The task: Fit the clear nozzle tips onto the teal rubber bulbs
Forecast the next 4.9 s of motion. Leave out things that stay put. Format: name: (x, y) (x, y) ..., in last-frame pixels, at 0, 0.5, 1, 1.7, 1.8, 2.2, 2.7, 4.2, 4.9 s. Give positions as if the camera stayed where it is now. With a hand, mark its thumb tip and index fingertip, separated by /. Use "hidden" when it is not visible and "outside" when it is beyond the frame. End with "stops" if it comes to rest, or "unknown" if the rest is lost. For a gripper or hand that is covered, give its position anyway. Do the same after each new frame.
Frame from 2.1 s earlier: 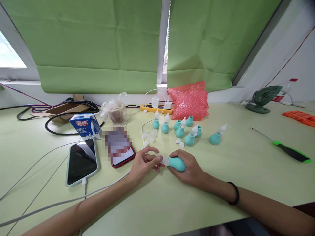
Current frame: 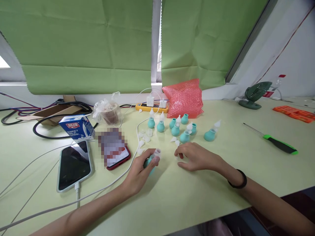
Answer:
teal rubber bulb: (150, 165) (151, 172) (150, 172) (152, 171) (152, 173) (154, 176) (154, 176) (197, 140) (197, 140)
translucent pointed nozzle tip: (177, 143) (177, 143) (177, 145) (167, 163) (168, 165) (168, 167) (168, 166) (204, 129) (204, 129)
clear plastic nozzle tube: (157, 154) (160, 165) (160, 165) (161, 167) (161, 168) (162, 171) (163, 171) (202, 134) (202, 134)
left hand: (158, 158)/(160, 156) (163, 168)/(163, 167) (161, 170)/(163, 164) (166, 172)/(164, 163) (166, 173)/(164, 164) (166, 175)/(166, 168) (167, 176)/(167, 166) (162, 178)/(164, 158) (159, 173)/(157, 163)
right hand: (180, 160)/(178, 158) (178, 147)/(174, 141) (178, 146)/(176, 145) (172, 166)/(165, 162) (173, 168)/(166, 164) (172, 169)/(166, 168) (172, 169)/(167, 169) (166, 153)/(158, 146) (152, 147)/(150, 146)

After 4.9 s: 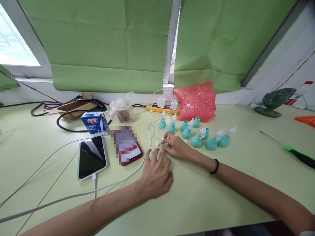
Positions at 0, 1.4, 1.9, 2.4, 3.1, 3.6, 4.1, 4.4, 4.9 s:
clear plastic nozzle tube: (162, 140) (170, 163) (172, 163) (172, 161) (172, 160) (170, 160) (172, 158) stops
left hand: (172, 173)/(170, 163) (161, 153)/(159, 155) (170, 162)/(174, 162) (169, 163)/(174, 163) (169, 161)/(173, 160) (168, 162)/(171, 160) (170, 161)/(173, 156) stops
right hand: (164, 147)/(162, 145) (174, 167)/(171, 162) (174, 167)/(170, 163) (173, 164)/(170, 161) (173, 164)/(169, 158) (172, 163)/(169, 154) (173, 162)/(172, 156) stops

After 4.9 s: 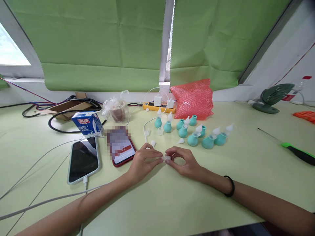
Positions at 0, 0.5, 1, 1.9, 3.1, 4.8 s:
right hand: (168, 162)/(166, 155) (168, 160)/(168, 157) (169, 162)/(168, 160) (169, 163)/(168, 160) (168, 165)/(166, 163) unknown

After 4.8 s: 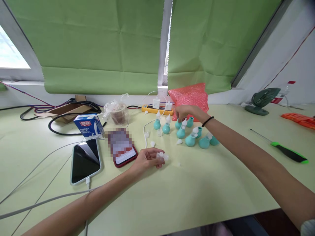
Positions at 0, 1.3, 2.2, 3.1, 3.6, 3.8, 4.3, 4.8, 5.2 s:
teal rubber bulb: hidden (177, 159) (178, 164) (189, 154) (185, 163) (185, 165) (186, 159) (167, 130) (169, 135)
translucent pointed nozzle tip: (153, 144) (153, 144) (153, 144) (165, 148) (167, 158) (168, 160) (169, 149) (167, 117) (171, 123)
clear plastic nozzle tube: (162, 157) (165, 157) (167, 163) (175, 151) (173, 161) (173, 162) (175, 153) (168, 122) (171, 128)
left hand: (165, 160)/(165, 154) (166, 156)/(167, 158) (171, 168)/(174, 163) (166, 150)/(168, 146) (168, 160)/(172, 158) (168, 162)/(172, 161) (172, 149)/(172, 149) (166, 114)/(159, 122) (175, 125)/(172, 126)

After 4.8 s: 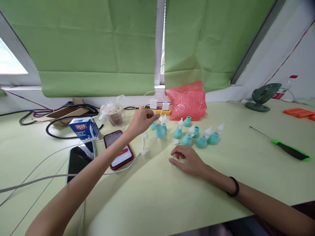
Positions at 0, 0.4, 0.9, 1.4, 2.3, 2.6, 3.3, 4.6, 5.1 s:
teal rubber bulb: (160, 132) (164, 136) stops
translucent pointed nozzle tip: (161, 118) (166, 124) stops
clear plastic nozzle tube: (161, 123) (165, 129) stops
clear plastic nozzle tube: (145, 135) hidden hidden hidden (162, 168) (165, 169) (163, 169) stops
left hand: (160, 115)/(153, 124) (170, 126)/(168, 127) (150, 135)/(149, 131) (146, 140)/(151, 138) (159, 170)/(165, 167) (160, 171)/(166, 170) stops
right hand: (172, 159)/(174, 157) (176, 164)/(177, 164) (177, 160)/(172, 161) (173, 159)/(173, 157) (169, 165)/(169, 161) (168, 166)/(169, 161) (168, 170)/(165, 165) (167, 170)/(165, 169) (167, 171)/(165, 171)

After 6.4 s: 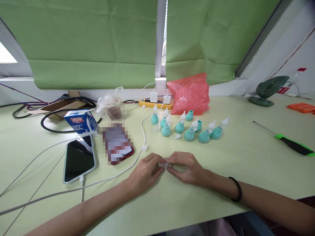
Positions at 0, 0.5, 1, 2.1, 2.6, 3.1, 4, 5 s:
teal rubber bulb: (190, 116) (190, 116) (190, 116) (190, 116) (189, 116) (198, 93) (171, 158) (175, 162)
clear plastic nozzle tube: (163, 165) (163, 165) (164, 165) (162, 166) (163, 161) (156, 158) (157, 158) (162, 164)
left hand: (162, 167)/(166, 165) (162, 167)/(165, 166) (169, 172)/(167, 160) (168, 170)/(168, 164) (164, 166)/(166, 158) (158, 162)/(160, 156) (160, 162)/(157, 158) (163, 169)/(166, 165)
right hand: (169, 168)/(164, 165) (168, 169)/(166, 170) (172, 168)/(168, 161) (171, 174)/(167, 165) (191, 110)/(191, 103) (195, 93)/(204, 94) (164, 163)/(168, 155) (173, 169)/(171, 168)

